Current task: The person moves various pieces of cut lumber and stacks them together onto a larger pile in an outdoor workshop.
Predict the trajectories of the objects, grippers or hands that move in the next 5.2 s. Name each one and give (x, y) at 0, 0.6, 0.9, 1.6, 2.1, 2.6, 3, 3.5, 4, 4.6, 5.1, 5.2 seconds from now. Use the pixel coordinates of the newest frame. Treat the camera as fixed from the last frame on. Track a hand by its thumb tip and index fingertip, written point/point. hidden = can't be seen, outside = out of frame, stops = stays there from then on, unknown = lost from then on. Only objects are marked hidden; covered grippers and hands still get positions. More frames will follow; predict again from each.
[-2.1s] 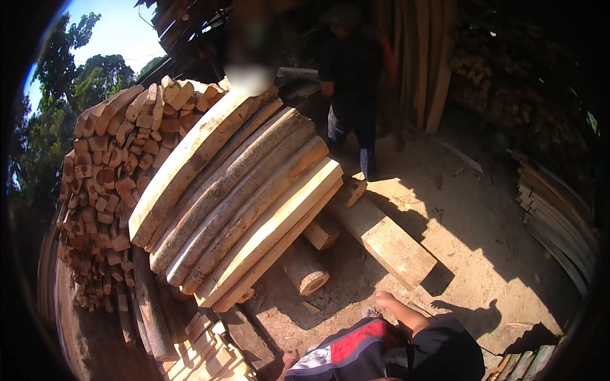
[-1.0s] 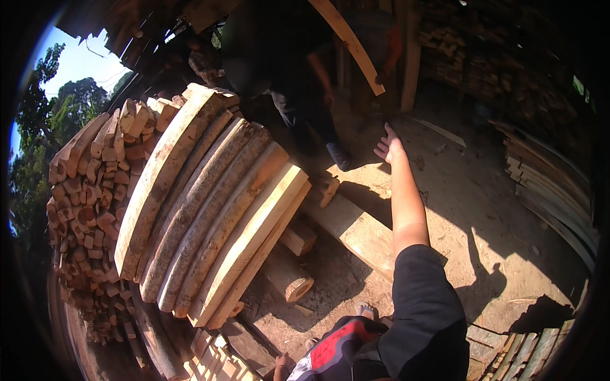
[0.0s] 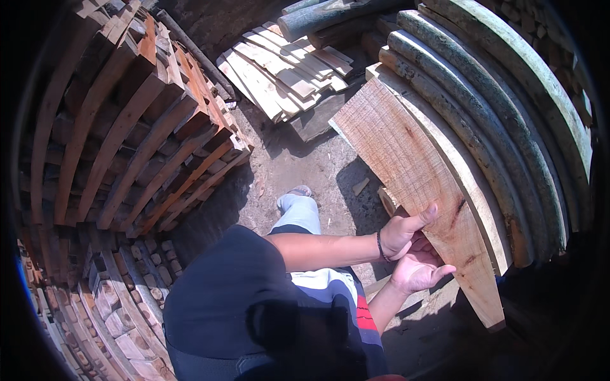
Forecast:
reddish plank with dark knots: (434, 198) (349, 44) (257, 36) (236, 91) (262, 111) (252, 62) (260, 64) (266, 64) (258, 69) stops
left hand: (433, 207)/(446, 203) (333, 76)/(333, 70) (236, 3)/(245, 7) (214, 45)/(219, 48) (241, 91)/(244, 100) (229, 53)/(229, 56) (245, 77)/(246, 84) (265, 76)/(273, 78) (262, 78)/(266, 84) (268, 107)/(264, 107) (313, 130)/(310, 132) (323, 138)/(317, 140)
right hand: (451, 283)/(453, 243) (377, 224)/(384, 227) (358, 200)/(348, 206) (335, 223)/(328, 233) (367, 253)/(367, 263) (341, 132)/(345, 140) (291, 98)/(293, 101) (309, 91)/(307, 94) (304, 104)/(304, 108) (324, 140)/(324, 147) (361, 234)/(359, 241) (382, 262)/(379, 268)

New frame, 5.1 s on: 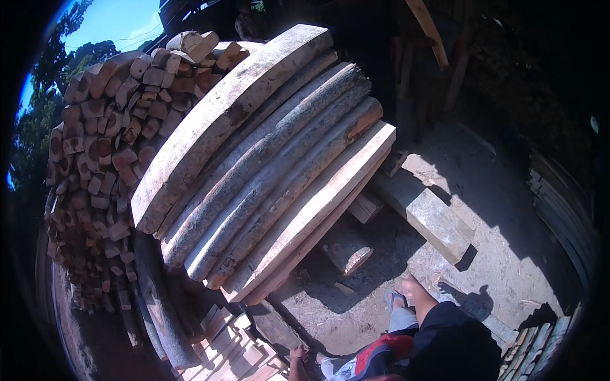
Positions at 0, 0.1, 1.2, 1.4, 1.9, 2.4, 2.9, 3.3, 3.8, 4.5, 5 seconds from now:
pale pink wood-grain plank: (426, 24) (426, 24) (445, 229) (514, 250) outside (323, 374) outside outside stops
left hand: (301, 344)/(302, 347) (308, 336)/(310, 340) (376, 298)/(336, 274) outside/(263, 378) unknown
right hand: (395, 278)/(401, 275) (416, 249)/(421, 248) (410, 231)/(394, 244) (432, 244)/(421, 253) (457, 202)/(445, 209) (427, 224)/(428, 231) (380, 269)/(389, 269) (278, 356)/(282, 353) (301, 332)/(305, 339) (436, 240)/(432, 242) (421, 275)/(419, 280)

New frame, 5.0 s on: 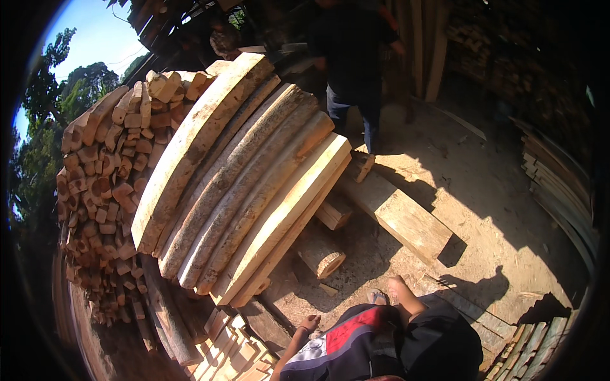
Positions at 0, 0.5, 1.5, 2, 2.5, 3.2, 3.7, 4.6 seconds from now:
pale rough-edged plank with a round knot: hidden (393, 62) (368, 65) hidden hidden (289, 362) (234, 373) hidden
left hand: (320, 316)/(320, 319) (309, 335)/(311, 336) (318, 327)/(319, 330) (355, 237)/(311, 209) (266, 346)/(263, 334) (273, 359)/(277, 355) outside (317, 281)/(320, 280)
right hand: (389, 280)/(388, 285) (395, 260)/(395, 264) (387, 77)/(391, 46) unknown

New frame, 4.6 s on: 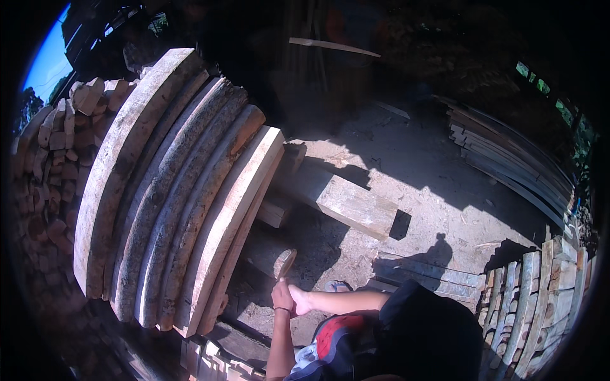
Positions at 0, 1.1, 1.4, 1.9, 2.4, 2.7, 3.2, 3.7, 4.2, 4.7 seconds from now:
thin cream-colored plank: (335, 46) (289, 167) (233, 326) outside (267, 375) outside outside stops
left hand: (280, 281)/(282, 280) (181, 305)/(174, 285) unknown
right hand: (283, 283)/(275, 302) (306, 184)/(280, 188) (295, 223)/(271, 240) (290, 233)/(291, 239) (322, 271)/(328, 270) (270, 331)/(272, 334) (217, 377)/(224, 376) (220, 283)/(218, 291) (367, 232)/(368, 234) (337, 254)/(335, 256)

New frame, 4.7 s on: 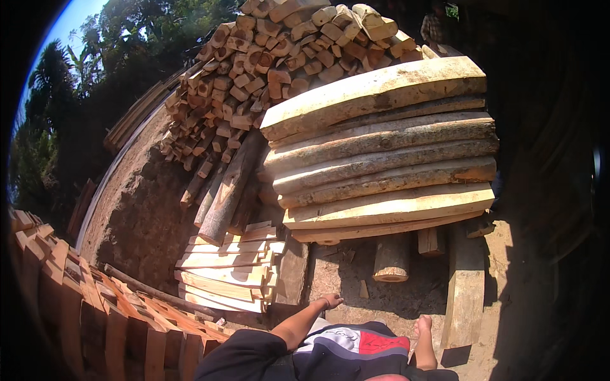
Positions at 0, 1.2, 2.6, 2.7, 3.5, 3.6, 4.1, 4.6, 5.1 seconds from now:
left hand: (342, 302)/(338, 302) (320, 315)/(314, 315) (322, 323)/(316, 325) (322, 323)/(317, 325) (327, 323)/(324, 325) (327, 323)/(324, 326) (329, 322)/(325, 324) (324, 320)/(320, 323) (328, 314)/(324, 319)
right hand: (419, 318)/(417, 318) (400, 332)/(400, 334) (402, 337)/(401, 338) (402, 337)/(401, 338) (403, 334)/(403, 335) (403, 334)/(404, 335) (400, 331)/(403, 333) (436, 313)/(433, 316) (563, 210)/(553, 217)

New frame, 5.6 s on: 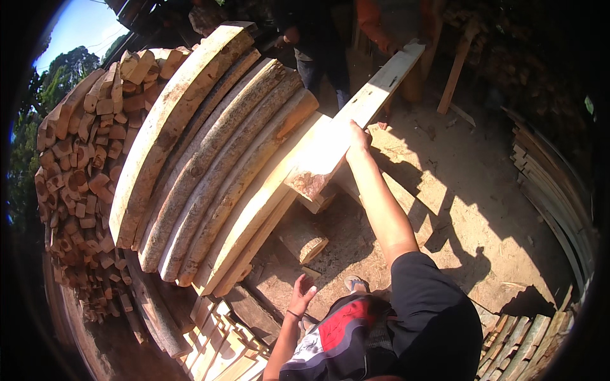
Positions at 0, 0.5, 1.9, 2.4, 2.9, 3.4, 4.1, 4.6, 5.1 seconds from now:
whitish plank with a dark stained end: (353, 119) (253, 222) (242, 349) (229, 356) (201, 332) (198, 338) (185, 326) hidden hidden
left hand: (317, 287)/(305, 272) (200, 283)/(200, 271) (236, 362)/(242, 354) (225, 359)/(229, 359) (220, 353)/(225, 353) (221, 337)/(227, 344) (243, 325)/(245, 317) (234, 282)/(272, 261) (303, 308)/(298, 310)
right hand: (349, 120)/(355, 123) (320, 196)/(290, 203) (224, 268)/(233, 257) (275, 309)/(279, 305) (214, 312)/(218, 311) (208, 318)/(212, 318) (235, 312)/(237, 322) (397, 217)/(400, 216) (405, 269)/(401, 273)

